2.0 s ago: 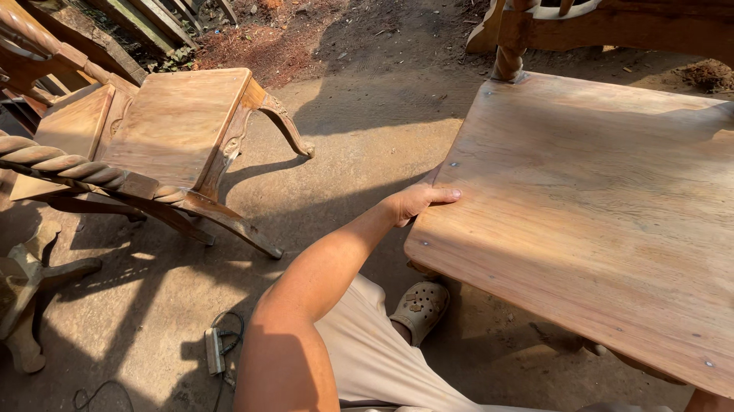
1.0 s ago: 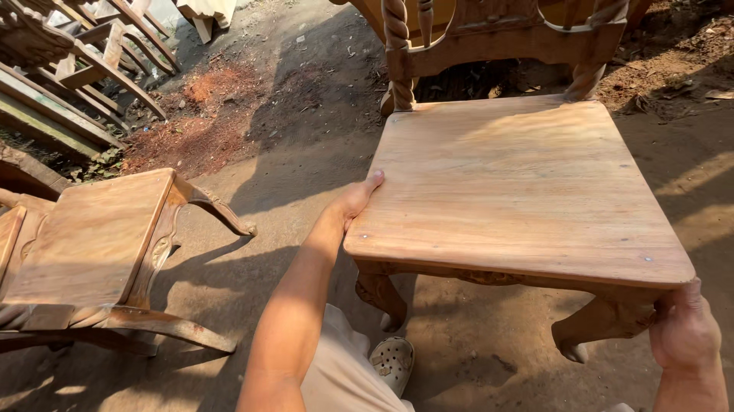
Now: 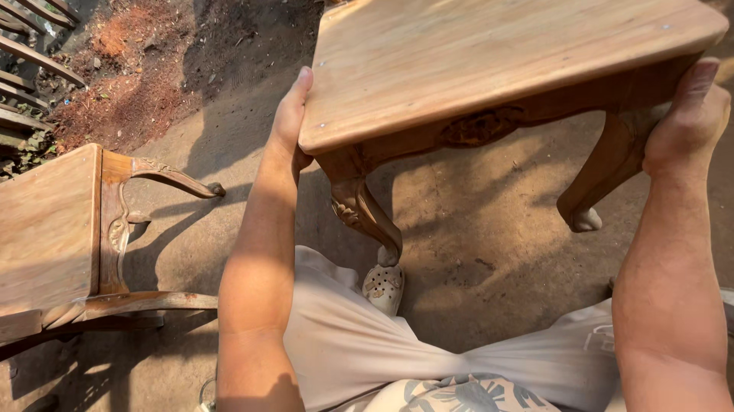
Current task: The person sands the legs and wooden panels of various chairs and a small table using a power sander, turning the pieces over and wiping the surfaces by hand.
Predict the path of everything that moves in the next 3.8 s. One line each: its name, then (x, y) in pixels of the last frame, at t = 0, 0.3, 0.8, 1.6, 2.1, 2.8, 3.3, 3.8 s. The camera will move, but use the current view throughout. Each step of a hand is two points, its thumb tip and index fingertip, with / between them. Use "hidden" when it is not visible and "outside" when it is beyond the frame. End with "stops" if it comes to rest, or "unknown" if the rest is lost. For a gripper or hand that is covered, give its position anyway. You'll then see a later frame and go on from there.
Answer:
carved wooden chair: (493, 63) (481, 50) (437, 44) (447, 33) (424, 68) (433, 2) outside outside
left hand: (304, 71)/(336, 75) (284, 66)/(320, 78) (346, 127)/(323, 106) (381, 104)/(363, 61) (409, 85)/(370, 45) (420, 106)/(422, 51) outside outside
right hand: (706, 76)/(657, 70) (712, 47)/(657, 45) (681, 32)/(665, 38) outside (647, 324)/(694, 314) outside outside outside

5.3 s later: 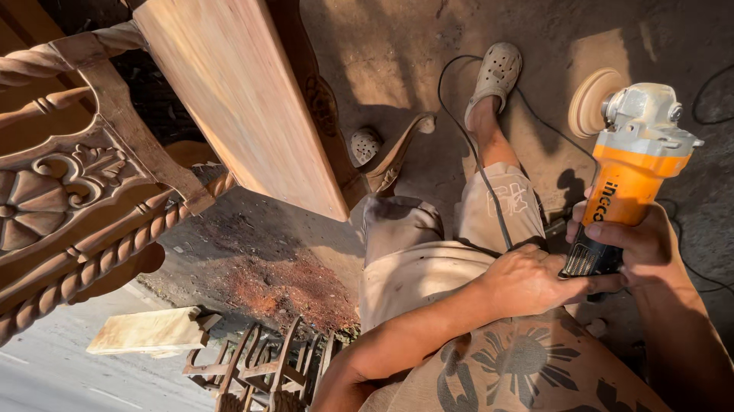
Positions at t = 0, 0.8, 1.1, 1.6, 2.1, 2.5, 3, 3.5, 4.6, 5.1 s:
carved wooden chair: (241, 103) hidden hidden (210, 111) (210, 109) stops
orange angle grinder with sanding disc: (628, 177) (405, 222) (394, 222) (387, 218) (383, 222) (388, 217) (381, 219) (389, 209) (395, 212) (380, 220)
right hand: (590, 232)/(588, 197) (394, 263)/(395, 246) (388, 260)/(387, 240) (379, 253)/(382, 233) (378, 259)/(380, 237) (381, 253)/(385, 237) (375, 252)/(380, 230) (380, 243)/(382, 226) (387, 246)/(389, 230) (381, 254)/(385, 229)

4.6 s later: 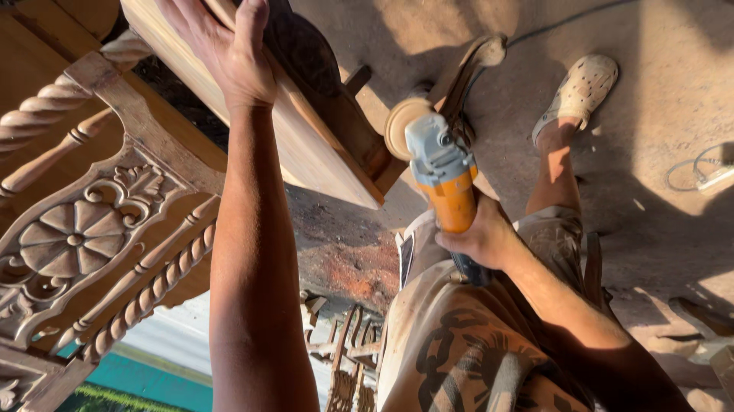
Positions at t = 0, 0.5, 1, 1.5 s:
orange angle grinder with sanding disc: (446, 185) (431, 199) (432, 196) (428, 205)
right hand: (440, 236)/(442, 211) (435, 246)/(440, 209) (431, 242)/(437, 209) (426, 248)/(431, 228)

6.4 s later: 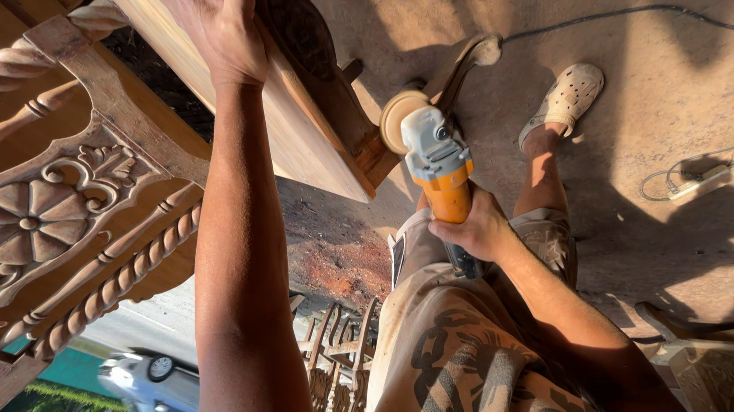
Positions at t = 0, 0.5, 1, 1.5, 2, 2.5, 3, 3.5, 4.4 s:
carved wooden chair: hidden hidden (190, 100) (215, 102) (225, 88) (216, 98) stops
orange angle grinder with sanding disc: (443, 181) (432, 185) (456, 194) (447, 196) (457, 186) (426, 199) (427, 191) (423, 198) (436, 196)
right hand: (432, 227)/(436, 204) (424, 233)/(428, 208) (447, 246)/(442, 216) (447, 248)/(440, 225) (457, 239)/(446, 212) (431, 249)/(423, 213) (426, 242)/(424, 215) (423, 247)/(422, 223) (437, 246)/(433, 227)

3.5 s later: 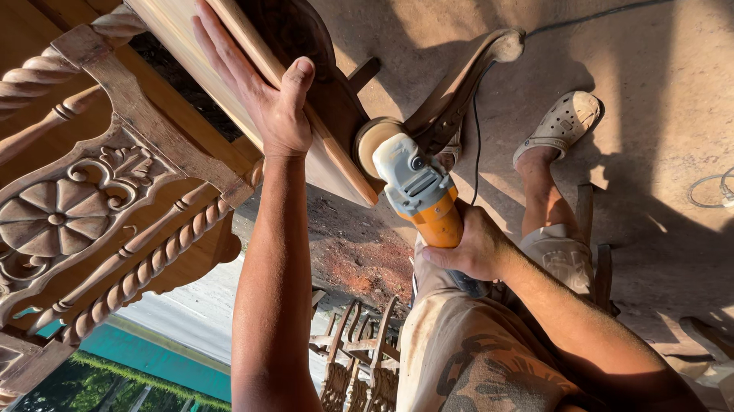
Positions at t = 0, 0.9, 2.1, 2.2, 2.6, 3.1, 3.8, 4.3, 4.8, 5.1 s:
orange angle grinder with sanding disc: (428, 204) (442, 202) (437, 193) (440, 187) (437, 195) (430, 199) (432, 195) (432, 194) (445, 182) (436, 194)
right hand: (426, 255)/(427, 230) (441, 256)/(439, 234) (432, 244)/(431, 207) (434, 240)/(434, 195) (434, 249)/(432, 213) (429, 254)/(427, 221) (432, 253)/(429, 218) (428, 250)/(428, 214) (436, 232)/(441, 195) (435, 250)/(432, 220)

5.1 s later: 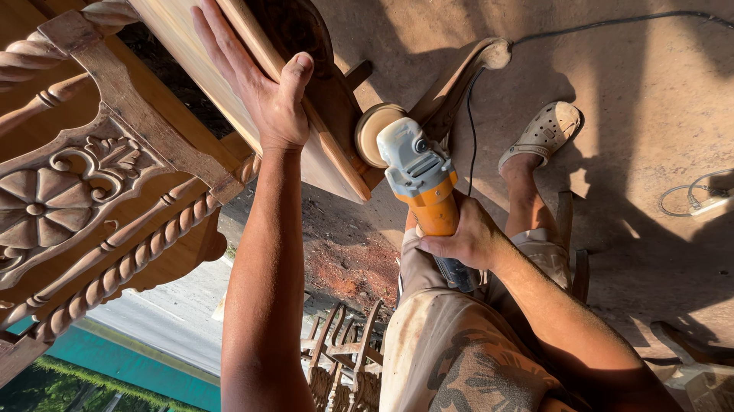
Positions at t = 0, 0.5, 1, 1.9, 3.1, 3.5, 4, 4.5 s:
orange angle grinder with sanding disc: (428, 191) (440, 177) (434, 180) (431, 202) (438, 201) (429, 198) (422, 205) (441, 185)
right hand: (426, 245)/(424, 217) (430, 229)/(433, 197) (428, 230)/(427, 191) (425, 249)/(427, 217) (428, 250)/(430, 212) (420, 249)/(422, 217) (420, 259)/(418, 224) (429, 234)/(435, 204)

